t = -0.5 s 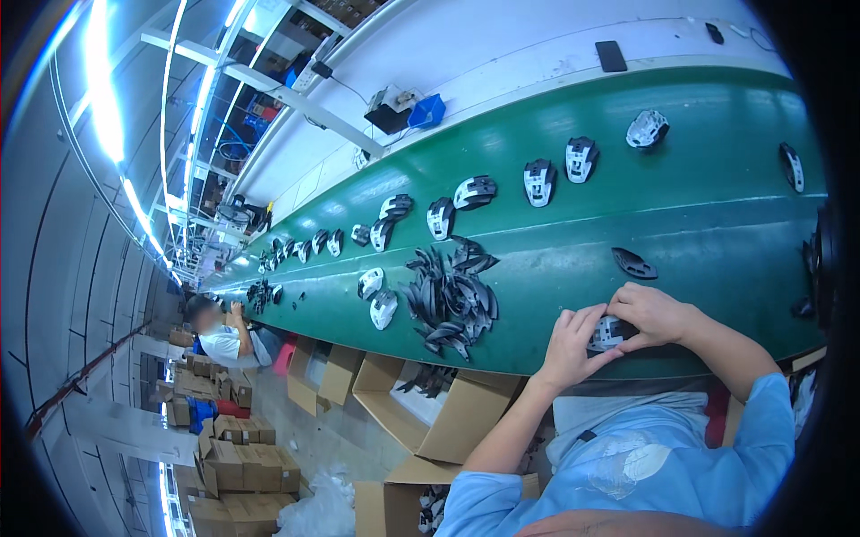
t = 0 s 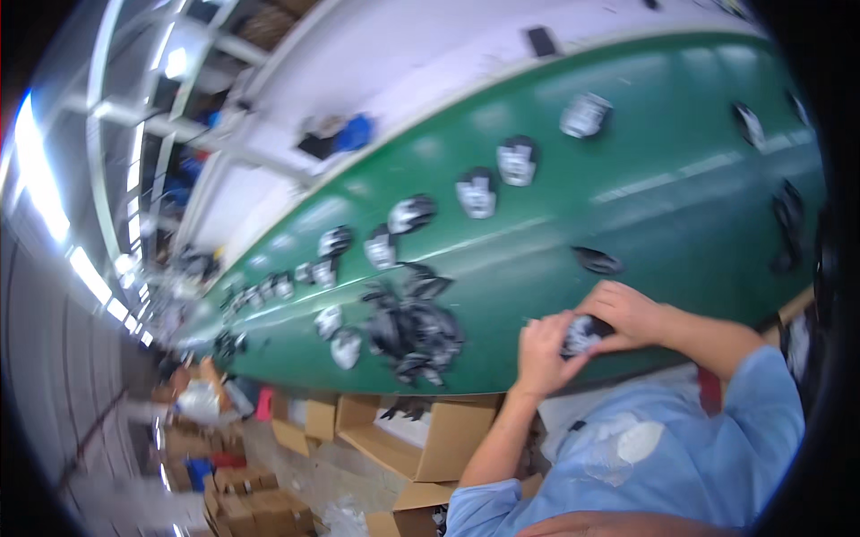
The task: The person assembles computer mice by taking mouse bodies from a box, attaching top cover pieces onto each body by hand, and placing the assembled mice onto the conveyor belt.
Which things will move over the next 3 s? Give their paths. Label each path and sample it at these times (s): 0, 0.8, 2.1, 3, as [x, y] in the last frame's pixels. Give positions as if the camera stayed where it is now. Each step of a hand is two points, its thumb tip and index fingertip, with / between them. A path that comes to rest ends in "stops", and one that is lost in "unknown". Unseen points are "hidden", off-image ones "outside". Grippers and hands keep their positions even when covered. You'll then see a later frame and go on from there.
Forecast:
white and black mouse body: [585, 336] [492, 373] [492, 374] [505, 343]
left hand: [589, 345]/[572, 311] [486, 382]/[485, 329] [466, 385]/[458, 365] [525, 329]/[514, 305]
right hand: [594, 352]/[581, 312] [679, 254]/[678, 243] [521, 377]/[510, 353] [551, 375]/[541, 356]

